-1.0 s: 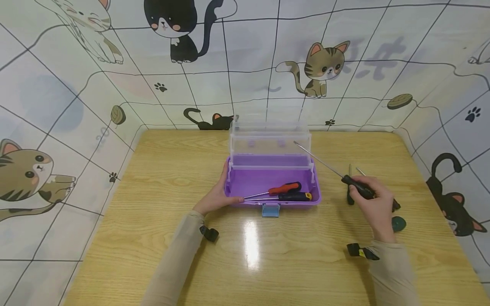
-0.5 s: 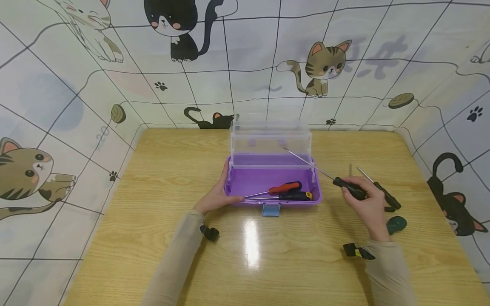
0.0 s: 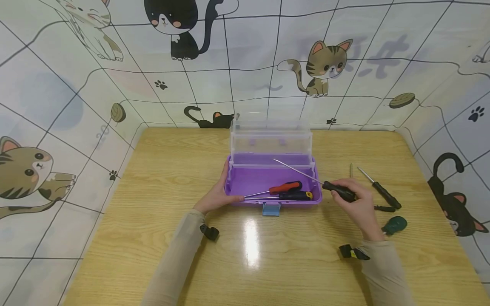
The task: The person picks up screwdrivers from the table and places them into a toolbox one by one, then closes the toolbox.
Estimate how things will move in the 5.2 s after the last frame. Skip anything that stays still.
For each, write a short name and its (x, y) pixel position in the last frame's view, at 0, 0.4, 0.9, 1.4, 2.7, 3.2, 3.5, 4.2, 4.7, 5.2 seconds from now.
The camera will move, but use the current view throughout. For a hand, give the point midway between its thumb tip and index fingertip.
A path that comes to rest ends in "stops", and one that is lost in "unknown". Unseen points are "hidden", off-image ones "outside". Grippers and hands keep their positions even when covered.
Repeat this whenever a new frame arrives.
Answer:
long screwdriver with black and yellow handle: (321, 182) (313, 185) (304, 187) (295, 186) (277, 185) (274, 191) stops
right hand: (336, 189) (329, 191) (320, 193) (311, 190) (292, 186) (299, 180) (308, 181) (319, 180) (322, 180) (326, 181)

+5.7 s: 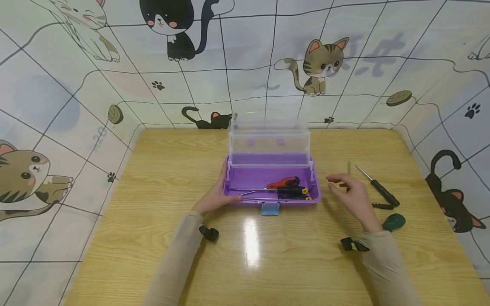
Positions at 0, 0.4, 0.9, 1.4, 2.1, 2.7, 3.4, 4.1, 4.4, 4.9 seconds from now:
small black screwdriver: (349, 184) (349, 184) (349, 184) (349, 184) (350, 183) (350, 182) (346, 179) (343, 174) (343, 173) (341, 170)
right hand: (332, 181) (339, 183) (345, 183) (349, 184) (353, 183) (353, 185) (353, 183) (351, 178) stops

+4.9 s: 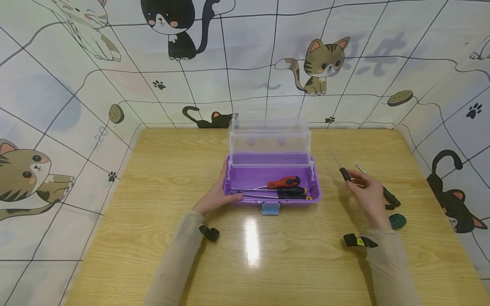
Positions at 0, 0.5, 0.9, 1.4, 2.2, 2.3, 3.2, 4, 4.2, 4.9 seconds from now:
small black screwdriver: (342, 170) (341, 168) (338, 167) (332, 166) (321, 161) (319, 161) (305, 162) (292, 160) (289, 158) (279, 154)
right hand: (350, 176) (349, 173) (346, 172) (340, 171) (329, 166) (328, 166) (314, 165) (302, 163) (300, 161) (290, 156)

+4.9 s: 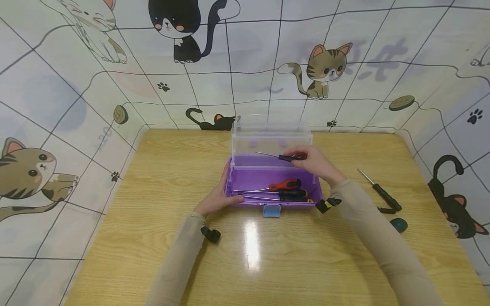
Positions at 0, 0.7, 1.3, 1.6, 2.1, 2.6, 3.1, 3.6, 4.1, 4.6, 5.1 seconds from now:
small black screwdriver: (281, 157) (274, 161) stops
right hand: (291, 159) (284, 161) (285, 160) (287, 158) (293, 160) (304, 160) (312, 159) (326, 160) (348, 162) (367, 169) (375, 174)

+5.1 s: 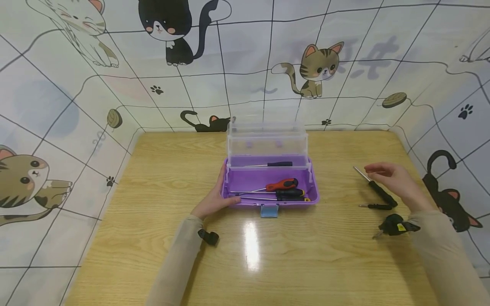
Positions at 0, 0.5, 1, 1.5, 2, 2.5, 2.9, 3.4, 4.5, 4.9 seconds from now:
medium black screwdriver: (374, 185) (374, 185) (374, 185) (374, 185) (373, 185) (374, 186) (374, 186) (371, 183) (360, 173) (356, 171)
right hand: (370, 171) (375, 174) (374, 177) (377, 180) (377, 184) (379, 187) (381, 188) (378, 184) (367, 174) (364, 173)

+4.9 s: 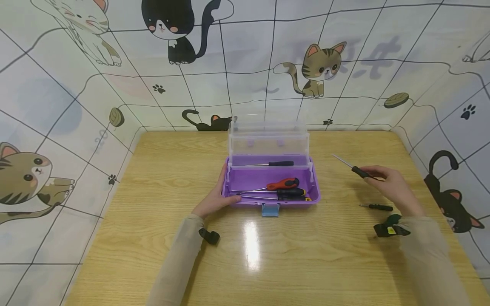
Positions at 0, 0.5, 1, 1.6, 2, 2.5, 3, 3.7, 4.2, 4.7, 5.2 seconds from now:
medium black screwdriver: (358, 171) (351, 168) (347, 166) (340, 166) (331, 167) (324, 166) (320, 165) (317, 161) (316, 160) (314, 159) (310, 158)
right hand: (365, 173) (360, 171) (357, 169) (350, 168) (341, 168) (332, 168) (329, 167) (326, 164) (325, 163) (323, 161) (318, 160)

